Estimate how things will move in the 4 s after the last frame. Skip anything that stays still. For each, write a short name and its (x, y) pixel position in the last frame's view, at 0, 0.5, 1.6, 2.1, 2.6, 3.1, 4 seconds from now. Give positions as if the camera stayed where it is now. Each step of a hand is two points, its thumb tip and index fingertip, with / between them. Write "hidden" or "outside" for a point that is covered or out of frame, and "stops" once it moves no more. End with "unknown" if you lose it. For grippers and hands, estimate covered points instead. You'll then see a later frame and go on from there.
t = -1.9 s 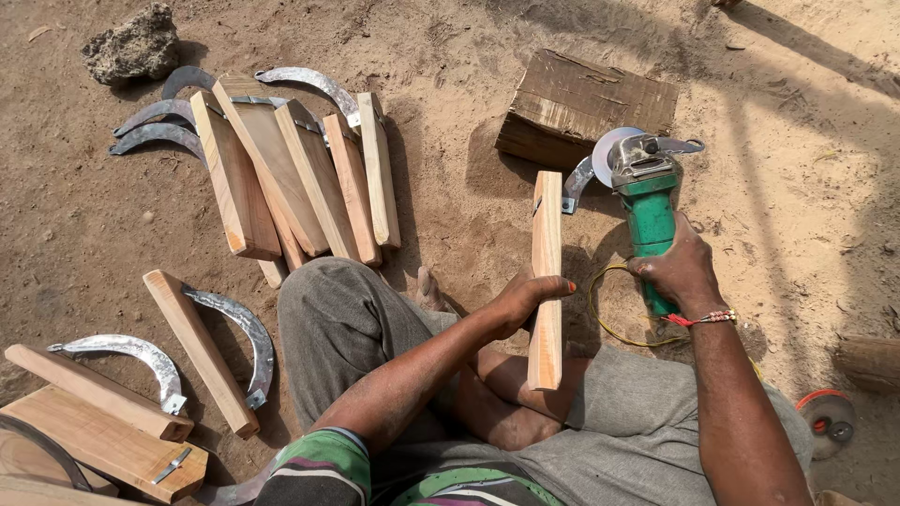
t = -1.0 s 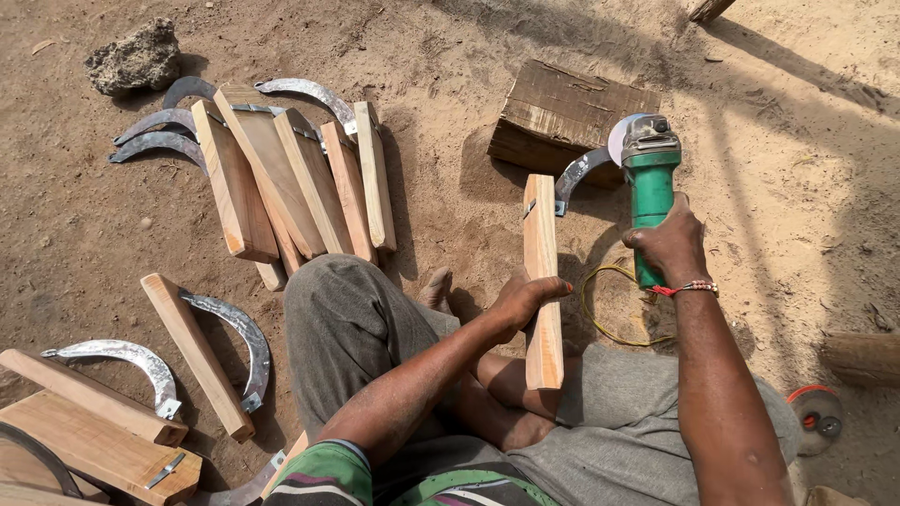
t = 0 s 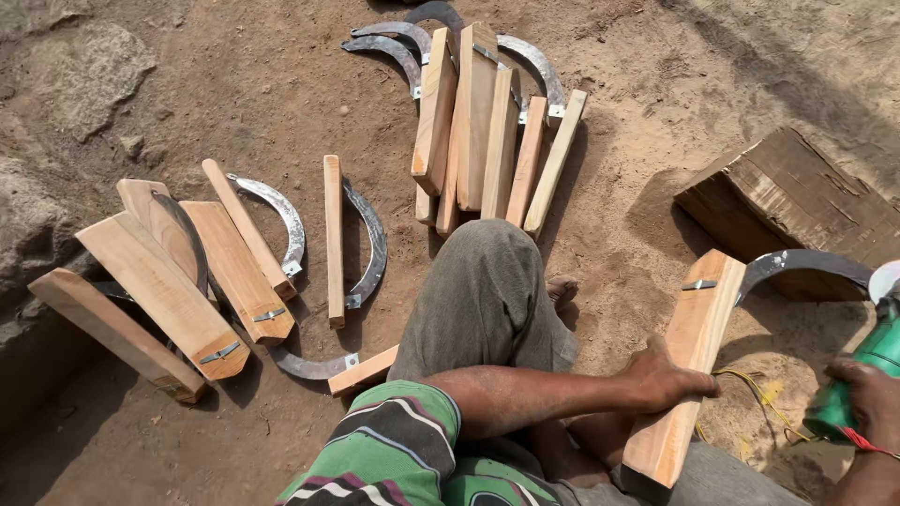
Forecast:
green angle grinder: (875, 351) (866, 338) (869, 350) (812, 329) (764, 333) (759, 334) outside
curved blade cutter with wooden base: (689, 358) (685, 358) (685, 373) (668, 352) (644, 332) (641, 326) (655, 333)
left hand: (716, 390)/(656, 348) (711, 397)/(653, 356) (717, 399)/(677, 390) (687, 362)/(670, 379) (658, 345)/(644, 355) (656, 345)/(640, 347) (660, 373)/(635, 336)
right hand: (808, 368)/(875, 354) (804, 360)/(837, 360) (790, 380)/(855, 377) (752, 369)/(813, 358) (728, 378)/(776, 357) (717, 379)/(768, 355) (832, 390)/(898, 382)

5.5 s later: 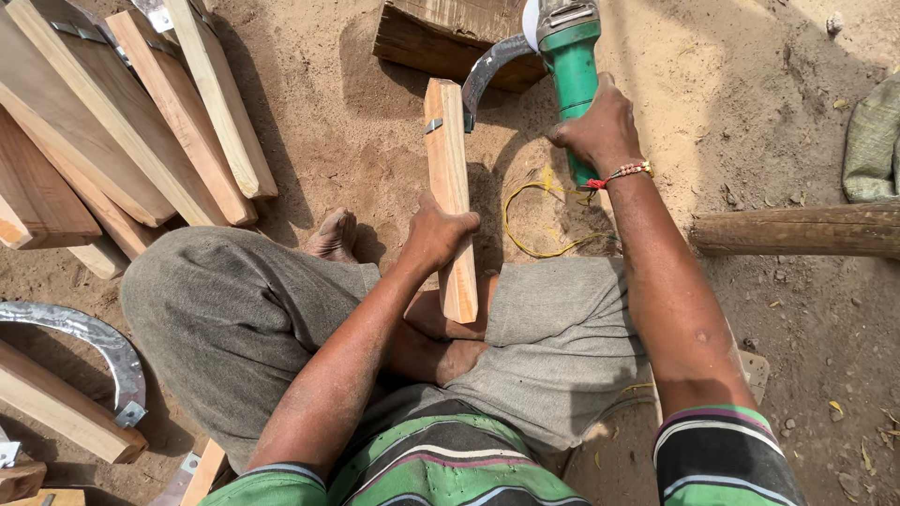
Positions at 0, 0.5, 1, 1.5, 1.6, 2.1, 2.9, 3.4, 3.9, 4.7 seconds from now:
green angle grinder: (574, 70) (586, 75) (557, 94) (593, 83) (597, 85) (557, 90) (577, 81) (540, 95) (520, 120) (531, 100)
curved blade cutter with wooden base: (450, 190) (454, 191) (459, 194) (468, 197) (477, 201) (490, 208) (496, 212) (483, 200) (445, 197) (448, 196)
left hand: (474, 219)/(433, 201) (478, 217)/(437, 202) (485, 225)/(443, 210) (495, 198)/(450, 201) (505, 199)/(455, 199) (513, 200)/(456, 181) (525, 205)/(481, 189) (500, 191)/(482, 184) (464, 194)/(455, 203) (465, 188)/(455, 194)
right hand: (555, 136)/(588, 91) (571, 134)/(604, 94) (560, 157)/(584, 110) (565, 144)/(596, 108) (570, 142)/(603, 107) (546, 147)/(573, 100) (549, 141)/(580, 108) (530, 153)/(555, 111) (513, 173)/(530, 123) (518, 163)/(540, 126)

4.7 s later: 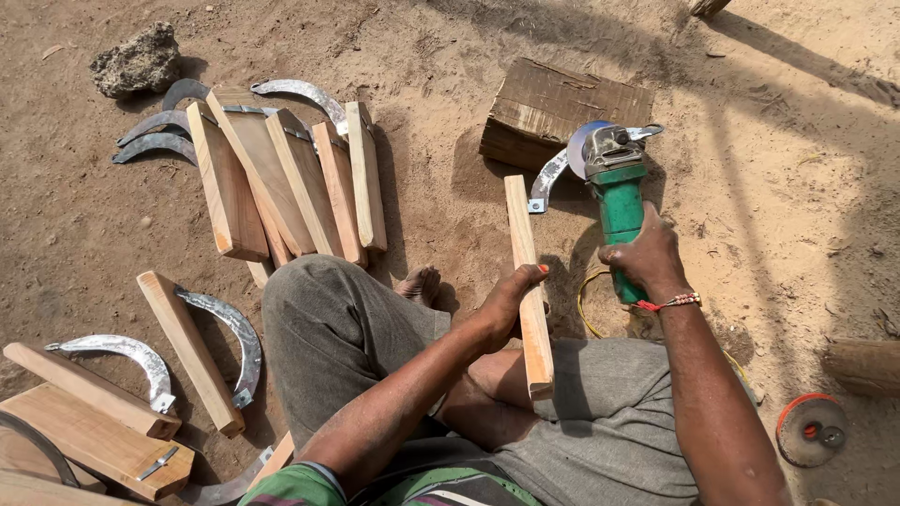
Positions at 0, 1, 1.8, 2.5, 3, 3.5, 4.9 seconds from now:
green angle grinder: (619, 200) (596, 213) (627, 192) (643, 183) (596, 210) (598, 210) (619, 205)
curved blade cutter with wooden base: (527, 275) (529, 294) (536, 304) (534, 305) (493, 271) (492, 270) (526, 288)
left hand: (541, 269)/(537, 276) (536, 284)/(548, 308) (552, 298)/(549, 311) (548, 301)/(545, 313) (504, 287)/(496, 282) (504, 283)/(503, 286) (543, 285)/(545, 299)
right hand: (602, 255)/(628, 224) (586, 257)/(619, 212) (599, 244)/(631, 221) (611, 235)/(647, 212) (593, 263)/(610, 223) (584, 266)/(612, 233) (596, 252)/(624, 229)

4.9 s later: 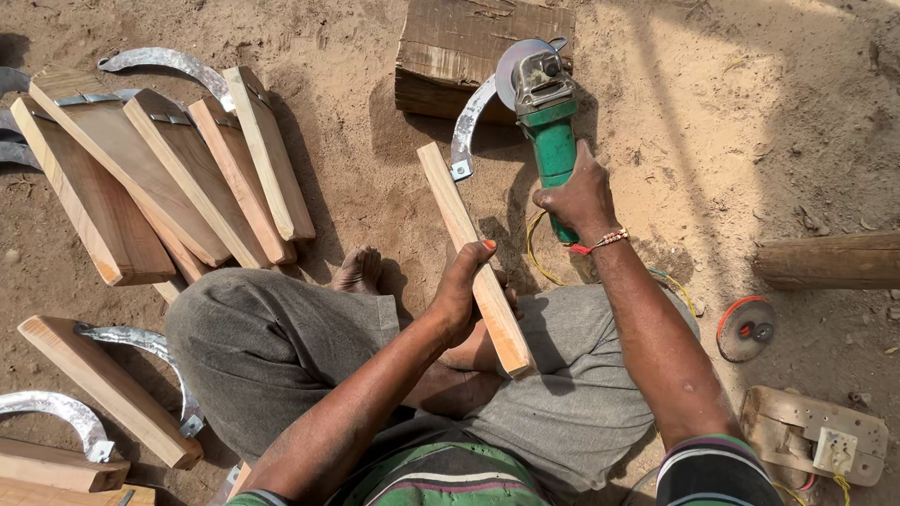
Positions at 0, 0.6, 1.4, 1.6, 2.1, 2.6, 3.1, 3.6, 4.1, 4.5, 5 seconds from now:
green angle grinder: (553, 141) (557, 129) (528, 148) (582, 108) (642, 113) (569, 101) (548, 87) (566, 71) (567, 82) (562, 89) (561, 74)
curved blade cutter with wooden base: (470, 249) (474, 249) (480, 252) (481, 246) (339, 60) (366, 120) (382, 143) (384, 143) (400, 145) stops
left hand: (486, 244)/(491, 256) (489, 242)/(504, 266) (489, 246)/(500, 267) (494, 240)/(482, 241) (419, 80)/outside (346, 102)/(353, 112) (386, 102)/(402, 118) (386, 104)/(412, 124) (558, 99)/(568, 132) (583, 85)/(584, 119) (596, 60)/(598, 70)
right hand: (536, 195)/(562, 165) (537, 186)/(567, 160) (524, 194)/(552, 162) (562, 163)/(589, 132) (606, 154)/(621, 132) (551, 159)/(573, 97) (532, 140)/(556, 67) (554, 126)/(581, 72) (567, 145)/(588, 96) (577, 176)/(592, 73) (583, 154)/(586, 69)

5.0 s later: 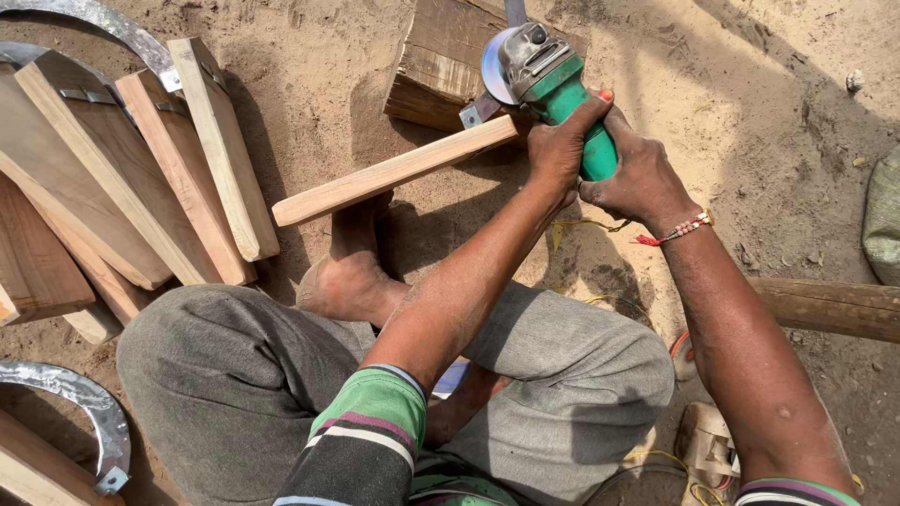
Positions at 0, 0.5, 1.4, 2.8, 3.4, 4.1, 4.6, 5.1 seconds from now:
green angle grinder: (565, 103) (571, 102) (560, 110) (547, 96) (545, 77) (548, 60) (534, 43) (537, 58)
left hand: (603, 95)/(599, 103) (606, 104)/(603, 118) (597, 107)/(593, 107) (584, 84)/(589, 93) (578, 75)/(584, 93) (585, 56)/(588, 75) (578, 31)/(577, 55) (581, 48)/(581, 62)
right hand: (580, 188)/(592, 102) (582, 181)/(600, 100) (584, 181)/(597, 101) (586, 174)/(592, 86) (584, 161)/(593, 80) (571, 154)/(595, 66) (550, 140)/(579, 49) (555, 153)/(584, 65)

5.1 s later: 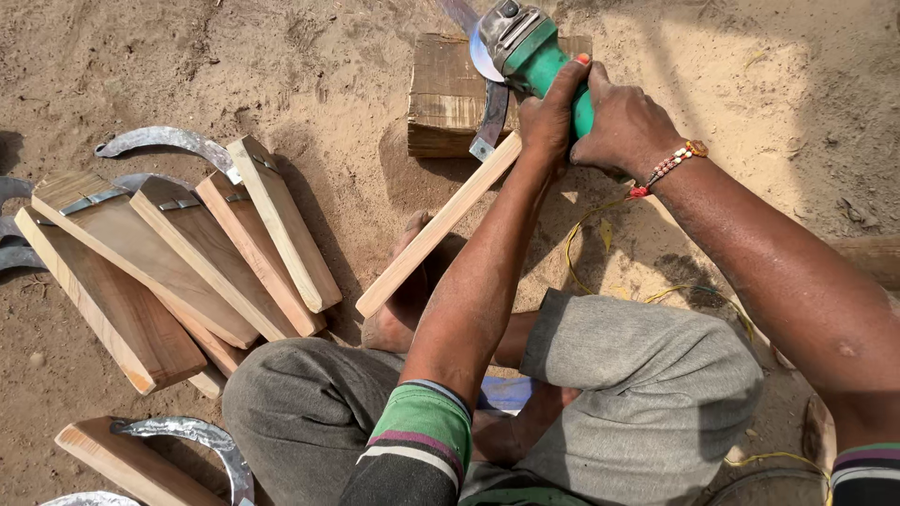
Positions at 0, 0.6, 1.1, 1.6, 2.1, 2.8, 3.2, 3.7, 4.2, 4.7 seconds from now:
green angle grinder: (543, 67) (563, 77) (573, 96) (578, 96) (546, 96) (538, 51) (536, 73) (560, 89) (566, 95) (625, 143)
left hand: (582, 49)/(589, 59) (601, 77)/(608, 89) (602, 93)/(608, 93) (607, 88)/(614, 97) (580, 81)/(584, 83) (567, 26)/(579, 40) (568, 55)/(577, 61) (598, 85)/(593, 91) (610, 97)/(609, 102) (683, 144)/(621, 105)
right hand: (582, 154)/(595, 59) (606, 161)/(625, 89) (619, 157)/(622, 90) (622, 154)/(631, 82) (606, 155)/(600, 75) (600, 115)/(598, 44) (600, 140)/(596, 55) (610, 164)/(614, 92) (608, 185)/(622, 98) (625, 224)/(676, 158)

